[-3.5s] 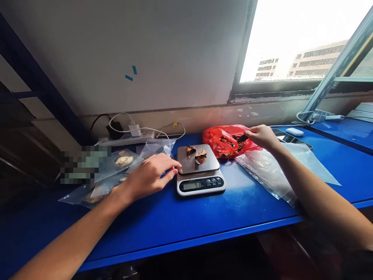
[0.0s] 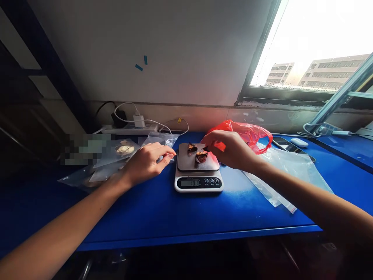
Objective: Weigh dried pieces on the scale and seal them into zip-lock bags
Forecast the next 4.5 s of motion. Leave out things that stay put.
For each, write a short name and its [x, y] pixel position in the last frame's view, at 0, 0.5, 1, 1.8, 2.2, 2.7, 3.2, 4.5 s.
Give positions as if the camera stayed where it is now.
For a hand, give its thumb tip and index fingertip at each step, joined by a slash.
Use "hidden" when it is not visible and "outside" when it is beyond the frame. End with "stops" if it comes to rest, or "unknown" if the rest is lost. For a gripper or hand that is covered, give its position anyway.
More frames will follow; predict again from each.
red plastic bag of dried pieces: [239, 137] [239, 137] [239, 137] [239, 137] [239, 137] [239, 137] [239, 137] [229, 141]
curled dried peel piece: [203, 151] [191, 156] [191, 156] [191, 156] [191, 156] [191, 151] [203, 177] hidden
left hand: [171, 156]/[174, 156] [170, 167]/[172, 162] [170, 174]/[173, 167] [169, 176]/[174, 167] [178, 150]/[176, 152] [186, 155]/[182, 156] [200, 175]/[197, 177] [183, 159]/[185, 159]

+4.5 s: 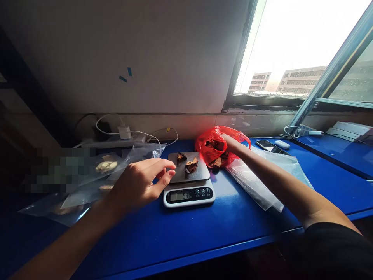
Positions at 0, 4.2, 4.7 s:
red plastic bag of dried pieces: [219, 148] [233, 153] [235, 152]
left hand: [171, 173]/[174, 173] [199, 140]/[207, 148] [202, 136]/[202, 142]
right hand: [210, 143]/[211, 141] [219, 154]/[218, 153] [222, 152]/[217, 150]

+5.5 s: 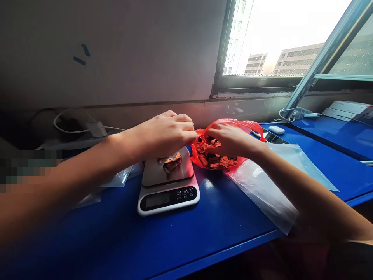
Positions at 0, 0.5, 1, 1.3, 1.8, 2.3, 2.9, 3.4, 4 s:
red plastic bag of dried pieces: [223, 145] [224, 148] [217, 155] stops
long flat dried peel piece: hidden hidden [204, 149] [213, 149] [157, 173] stops
left hand: [184, 140]/[184, 146] [181, 153]/[182, 161] [175, 160]/[179, 159] [153, 179]/[163, 178] [141, 179]/[148, 175] [144, 181]/[145, 180] [137, 169]/[140, 165] [132, 167]/[136, 159] [136, 171]/[141, 165]
right hand: [208, 150]/[207, 141] [202, 161]/[199, 160] [209, 149]/[208, 152] [218, 156]/[211, 150] [151, 184]/[158, 174] [169, 202]/[160, 169] [208, 142]/[206, 126] [207, 145]/[202, 133] [201, 155]/[196, 149]

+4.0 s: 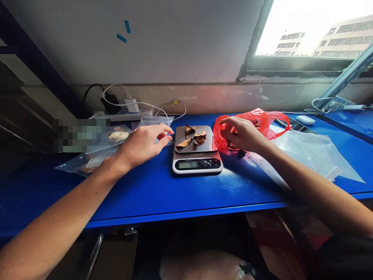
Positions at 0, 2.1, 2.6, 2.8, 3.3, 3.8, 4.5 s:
red plastic bag of dried pieces: [245, 131] [263, 127] [256, 128] [253, 129] [253, 132] [256, 129] [252, 128]
left hand: [170, 138]/[172, 135] [246, 116]/[248, 116] [238, 148]/[239, 145] [234, 145]/[233, 142] [236, 138]/[238, 134] [241, 115]/[248, 109] [232, 139]/[226, 136]
right hand: [224, 133]/[219, 127] [252, 140]/[251, 142] [251, 148]/[254, 146] [252, 142]/[254, 144] [250, 147]/[244, 135] [246, 146]/[247, 143] [249, 147]/[248, 145]

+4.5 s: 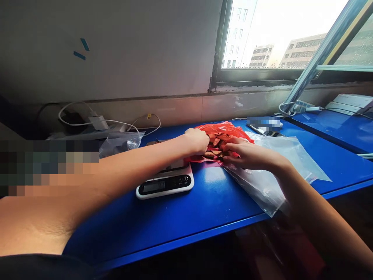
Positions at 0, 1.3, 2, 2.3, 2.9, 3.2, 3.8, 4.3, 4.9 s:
left hand: [207, 151]/[202, 148] [208, 145]/[208, 144] [210, 141]/[211, 141] [207, 141]/[209, 141] [209, 137]/[210, 137] [209, 135]/[210, 135] [211, 135]/[214, 137] [206, 139]/[209, 142] [209, 142]/[211, 142]
right hand: [222, 159]/[223, 156] [222, 160]/[232, 158] [223, 159]/[227, 158] [222, 160]/[227, 159] [223, 159]/[225, 159] stops

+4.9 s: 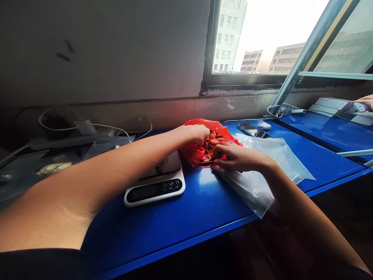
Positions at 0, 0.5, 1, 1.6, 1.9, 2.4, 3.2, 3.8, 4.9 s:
small dried peel piece: hidden hidden hidden [153, 144] [140, 161] [147, 162] [147, 162] [147, 162] [123, 152]
left hand: [201, 145]/[204, 146] [203, 147]/[204, 146] [203, 145]/[201, 145] [157, 147]/[158, 141] [139, 158]/[136, 158] [128, 149]/[133, 147] [128, 160]/[133, 159] [133, 165]/[138, 165] [116, 163]/[113, 166]
right hand: [213, 163]/[215, 162] [213, 163]/[214, 161] [214, 163]/[214, 161] [211, 147]/[212, 149] [209, 146]/[208, 150] [211, 150]/[207, 151] [210, 135]/[207, 127] [208, 141]/[199, 138] [203, 144]/[200, 141]

